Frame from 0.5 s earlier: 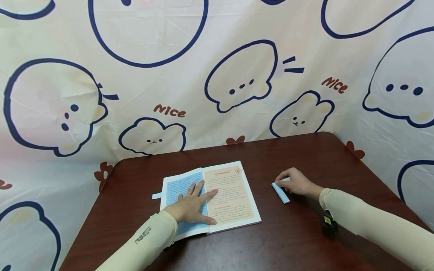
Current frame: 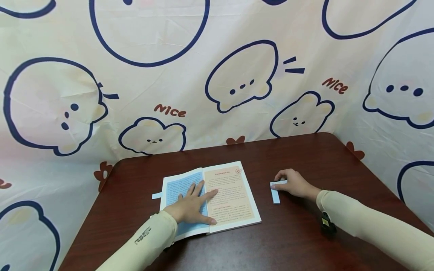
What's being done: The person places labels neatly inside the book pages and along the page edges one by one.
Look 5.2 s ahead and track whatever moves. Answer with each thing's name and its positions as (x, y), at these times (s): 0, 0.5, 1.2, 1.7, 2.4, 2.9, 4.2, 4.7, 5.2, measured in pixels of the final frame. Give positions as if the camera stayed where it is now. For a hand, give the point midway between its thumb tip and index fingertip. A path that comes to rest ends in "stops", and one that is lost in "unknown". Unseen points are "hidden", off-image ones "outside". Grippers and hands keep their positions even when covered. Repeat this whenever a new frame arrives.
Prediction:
light blue sticky label pad: (275, 194) (279, 192) (283, 187) (281, 190) (280, 190) (278, 190) (272, 192) stops
right hand: (269, 185) (269, 184) (272, 180) (268, 182) (269, 182) (270, 179) (269, 179) (269, 176) (267, 175)

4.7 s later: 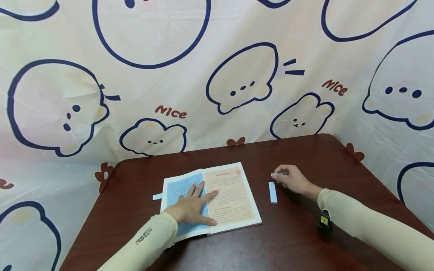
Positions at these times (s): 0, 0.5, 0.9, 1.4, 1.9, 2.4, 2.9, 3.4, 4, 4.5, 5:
light blue sticky label strip: (278, 175) (275, 176) (271, 178) (271, 177) (271, 179) (268, 178) (264, 177) (259, 177) (252, 178) (247, 177) (244, 176)
right hand: (269, 177) (267, 176) (266, 176) (268, 178) (268, 181) (264, 181) (261, 179) (257, 178) (250, 179) (245, 180) (242, 179)

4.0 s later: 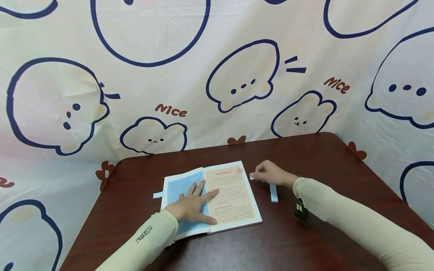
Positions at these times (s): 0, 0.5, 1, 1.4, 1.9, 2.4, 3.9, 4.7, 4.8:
light blue sticky label strip: (253, 177) (248, 176) (244, 175) (242, 178) stops
right hand: (250, 178) (245, 179) (242, 178) (241, 181) (240, 181) stops

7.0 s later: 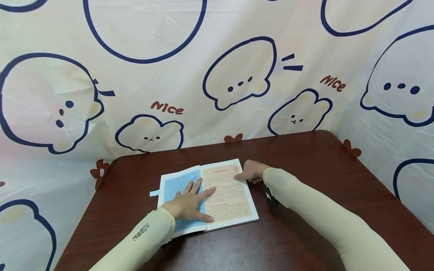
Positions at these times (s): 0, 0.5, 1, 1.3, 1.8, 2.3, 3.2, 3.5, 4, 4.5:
right hand: (236, 180) (238, 179) (244, 176) (242, 177) (242, 181) (239, 179) stops

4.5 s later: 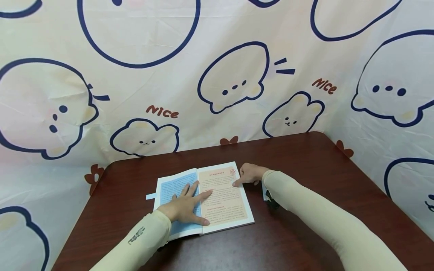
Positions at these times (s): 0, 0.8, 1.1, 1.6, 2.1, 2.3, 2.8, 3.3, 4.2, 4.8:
right hand: (234, 183) (233, 182) (233, 181) (232, 181) (232, 181) (232, 182) (233, 183) (237, 182) (245, 178) (248, 171)

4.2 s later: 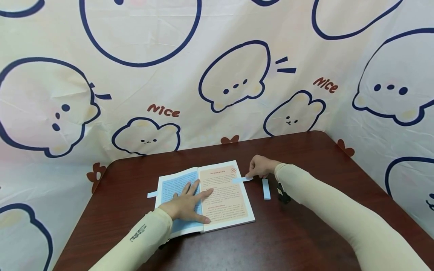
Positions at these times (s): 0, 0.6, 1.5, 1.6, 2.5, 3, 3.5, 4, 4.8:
right hand: (245, 177) (249, 170) (257, 175) (258, 176) (261, 187) (261, 191) (262, 188) (261, 182) (261, 185)

